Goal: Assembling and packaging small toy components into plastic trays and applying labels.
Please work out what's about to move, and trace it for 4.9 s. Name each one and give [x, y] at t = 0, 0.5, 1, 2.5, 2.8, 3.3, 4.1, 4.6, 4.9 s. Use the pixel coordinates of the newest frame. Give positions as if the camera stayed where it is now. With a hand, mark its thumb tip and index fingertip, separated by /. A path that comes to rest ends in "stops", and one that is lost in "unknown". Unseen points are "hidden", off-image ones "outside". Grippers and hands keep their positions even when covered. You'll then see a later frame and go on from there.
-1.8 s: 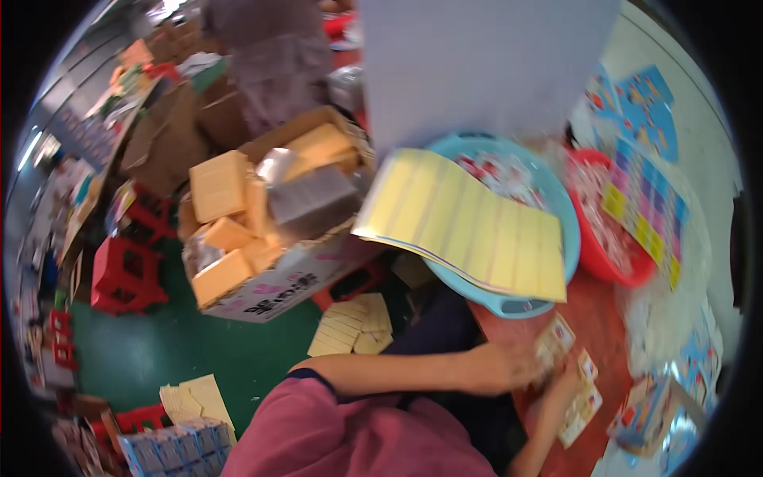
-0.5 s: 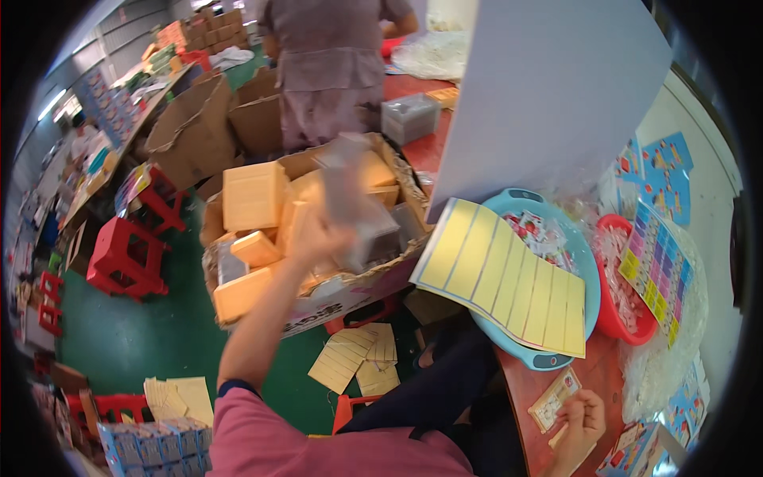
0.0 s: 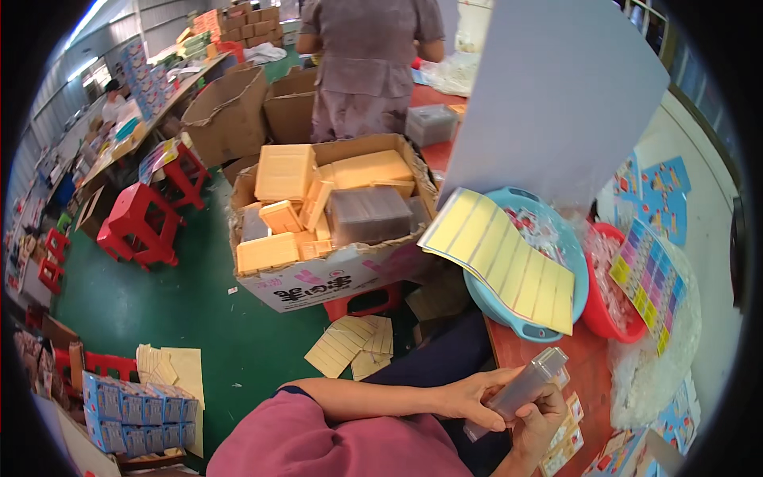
stack of clear plastic lids: [516, 394] [515, 396] [537, 397] [528, 417] [531, 407] [533, 417] [537, 429] [541, 436] [546, 442]
clear plastic lid: hidden hidden [564, 412] [548, 421] [546, 415] [553, 412] stops
clear plastic lid: hidden hidden hidden hidden hidden hidden hidden [577, 448] [561, 452]
left hand: [502, 425]/[533, 378] [492, 440]/[510, 409] [538, 415]/[538, 404] [537, 422]/[534, 416] [540, 416]/[537, 409] [538, 429]/[534, 423] [519, 455]/[522, 444] [544, 449]/[543, 441] [553, 450]/[546, 446]
right hand: [519, 403]/[529, 393] [520, 419]/[526, 416] [577, 417]/[569, 419] [534, 426]/[565, 402] [537, 409]/[564, 390] [551, 425]/[558, 420] [542, 443]/[537, 445] [578, 455]/[573, 458] [567, 453]/[564, 453]

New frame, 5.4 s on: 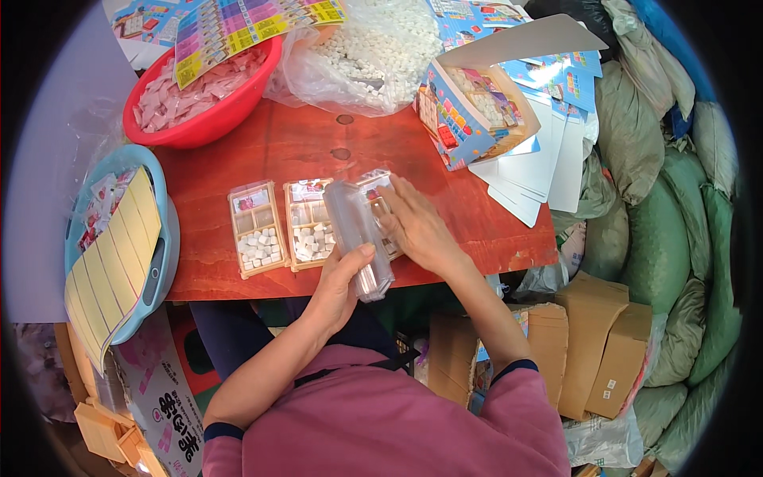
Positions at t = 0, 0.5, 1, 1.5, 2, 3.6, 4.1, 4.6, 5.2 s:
stack of clear plastic lids: [358, 238] [279, 313] [98, 429] [102, 396] [112, 416] stops
tan tray of toy pieces: [384, 212] [380, 205] [384, 201] [397, 199] [384, 209] stops
clear plastic lid: [384, 211] [381, 205] [385, 200] [398, 198] [384, 209] stops
yellow-backed sheet of colorful labels: [113, 265] [113, 265] [113, 265] [113, 265] [113, 265] [112, 269] [110, 414] [202, 369] [253, 331]
left hand: [365, 244]/[371, 236] [281, 340]/[321, 310] [129, 418]/[115, 400] [114, 387]/[103, 397] [123, 415]/[119, 430] [147, 236]/[144, 245] unknown
right hand: [386, 217]/[387, 187] [385, 239]/[373, 204] [386, 236]/[389, 197] [404, 232]/[408, 195] [214, 249]/[189, 199] [194, 166]/[191, 164] [156, 391]/[64, 328] [191, 321]/[187, 316] [254, 272]/[240, 266]

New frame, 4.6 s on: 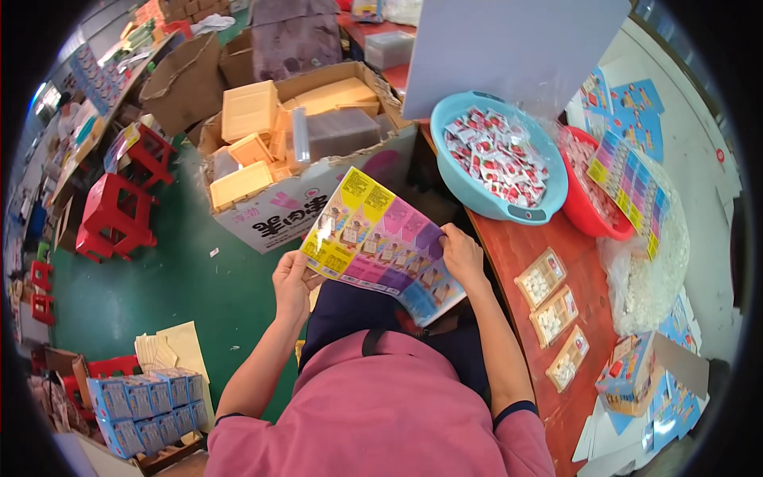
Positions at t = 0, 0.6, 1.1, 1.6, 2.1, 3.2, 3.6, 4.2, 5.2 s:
yellow-backed sheet of colorful labels: [381, 248] [423, 288] [443, 298] [444, 297] [453, 300] [458, 304] [456, 305] [446, 301] [441, 291]
yellow label strip: hidden hidden [436, 290] [442, 289] [456, 292] [462, 296] [462, 298] [451, 290] [515, 401]
left hand: [299, 252]/[307, 254] [411, 242]/[411, 236] [453, 261]/[449, 268] [453, 253]/[453, 262] [465, 266]/[464, 272] [477, 277]/[473, 282] [476, 280]/[476, 281] [465, 266]/[464, 270] [453, 245]/[454, 234]
right hand: [444, 237]/[444, 232] [476, 280]/[477, 267] [465, 296]/[472, 285] [467, 271]/[471, 257] [475, 277]/[472, 276] [484, 285]/[477, 285] [479, 289]/[481, 292] [477, 286]/[473, 287] [559, 399]/[565, 396]

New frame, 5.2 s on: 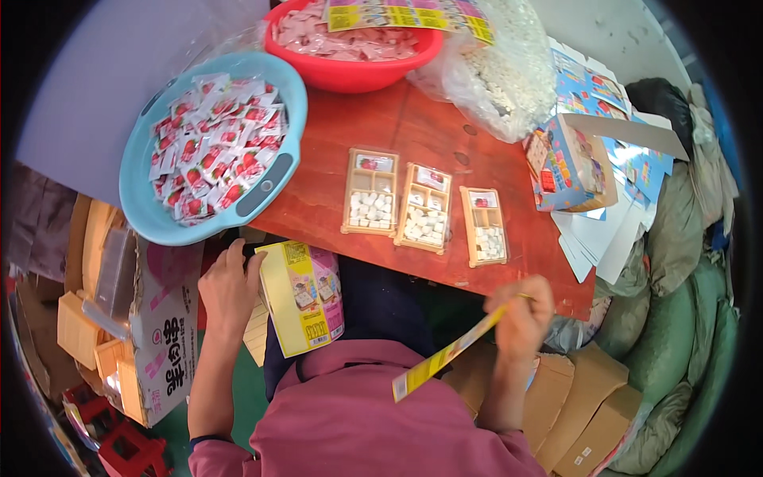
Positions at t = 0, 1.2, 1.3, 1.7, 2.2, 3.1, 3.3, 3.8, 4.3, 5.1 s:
tan tray of toy pieces: [371, 192] [379, 203] [379, 202] [370, 224] [374, 219] [364, 223] [364, 223] [364, 223] [364, 223] [361, 231]
yellow label strip: [457, 347] [442, 284] [442, 285] [427, 277] [412, 263] [366, 187] [374, 196] [384, 210] [373, 217] [364, 225]
left hand: [260, 258]/[251, 248] [393, 207]/[394, 170] [392, 208]/[393, 170] [370, 235]/[400, 207] [372, 234]/[396, 210] [356, 175]/[365, 178] [352, 180]/[356, 182] [358, 171]/[355, 171] [350, 185]/[342, 180] [336, 206]/[323, 194]
right hand: [506, 300]/[511, 293] [467, 232]/[464, 230] [468, 232]/[464, 229] [461, 225]/[458, 219] [450, 212]/[449, 209] [403, 236]/[406, 217] [414, 227]/[413, 222] [418, 233]/[423, 237] [397, 234]/[408, 244] [393, 236]/[408, 241]

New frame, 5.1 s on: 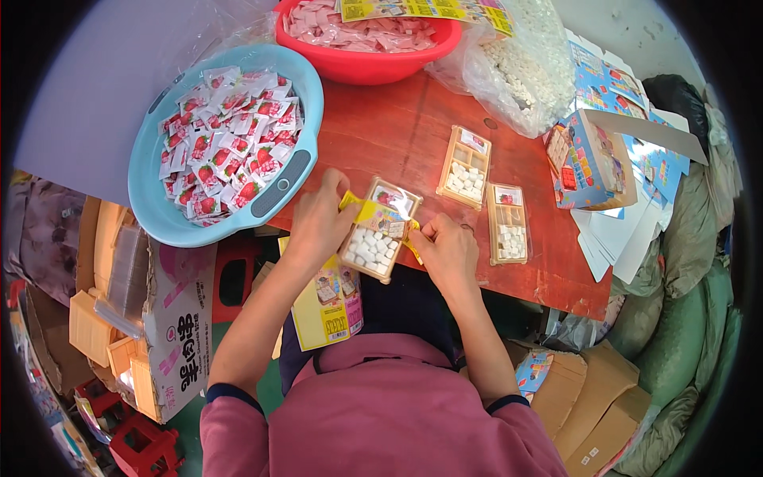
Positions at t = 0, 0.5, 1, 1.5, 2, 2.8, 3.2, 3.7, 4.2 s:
tan tray of toy pieces: [380, 229] [371, 251] [371, 251] [374, 266] [374, 267] [331, 285] [327, 285] [328, 280] [330, 279]
yellow label strip: [383, 222] [374, 242] [374, 242] [379, 253] [381, 256] [325, 271] [317, 269] [320, 266] [326, 266]
left hand: [353, 202]/[340, 190] [344, 241]/[336, 247] [365, 254]/[344, 240] [366, 268]/[361, 249] [370, 269]/[370, 252] [320, 259]/[342, 263] [315, 258]/[342, 272] [311, 253]/[347, 271] [318, 260]/[349, 275]
right hand: [412, 232]/[427, 237] [409, 242]/[423, 240] [407, 241]/[418, 239] [408, 245]/[420, 242] [408, 246]/[420, 242] [326, 265]/[329, 258] [324, 265]/[339, 257] [324, 265]/[342, 259] [338, 260]/[360, 246]

